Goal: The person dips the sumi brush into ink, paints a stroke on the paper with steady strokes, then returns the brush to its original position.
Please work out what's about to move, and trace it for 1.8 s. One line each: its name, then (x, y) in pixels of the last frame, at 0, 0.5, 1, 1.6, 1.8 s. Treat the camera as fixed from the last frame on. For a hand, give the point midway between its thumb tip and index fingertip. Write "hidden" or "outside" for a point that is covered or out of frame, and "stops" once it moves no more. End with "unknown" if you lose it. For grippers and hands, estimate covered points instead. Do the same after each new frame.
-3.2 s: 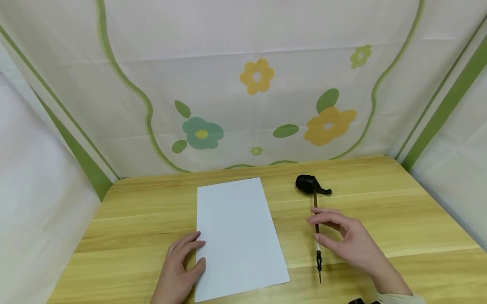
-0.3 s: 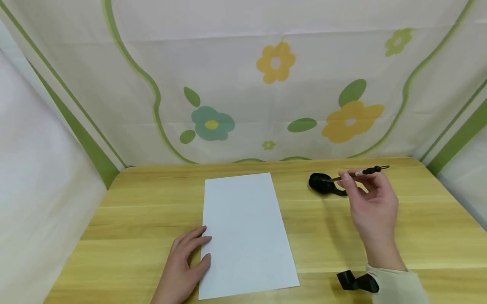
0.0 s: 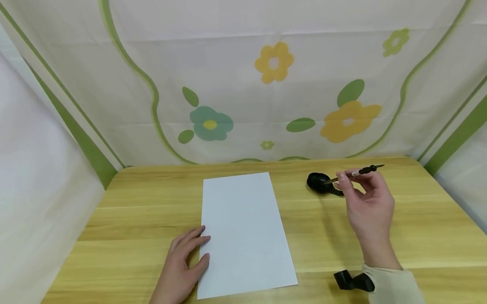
brown and black sumi brush: (345, 177) (343, 180) (340, 179) (357, 177) (358, 178)
right hand: (346, 178) (343, 179) (342, 179) (366, 175) (368, 175)

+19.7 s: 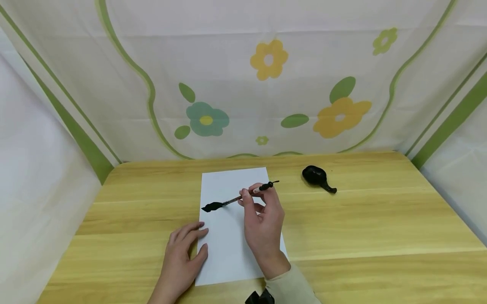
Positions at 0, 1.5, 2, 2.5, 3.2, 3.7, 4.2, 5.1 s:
brown and black sumi brush: (242, 196) (253, 194) (255, 192) (259, 191) (265, 189) (268, 189) (271, 188) (275, 187)
right hand: (245, 194) (255, 188) (258, 188) (261, 186) (268, 184) (271, 184) (273, 184) (280, 182)

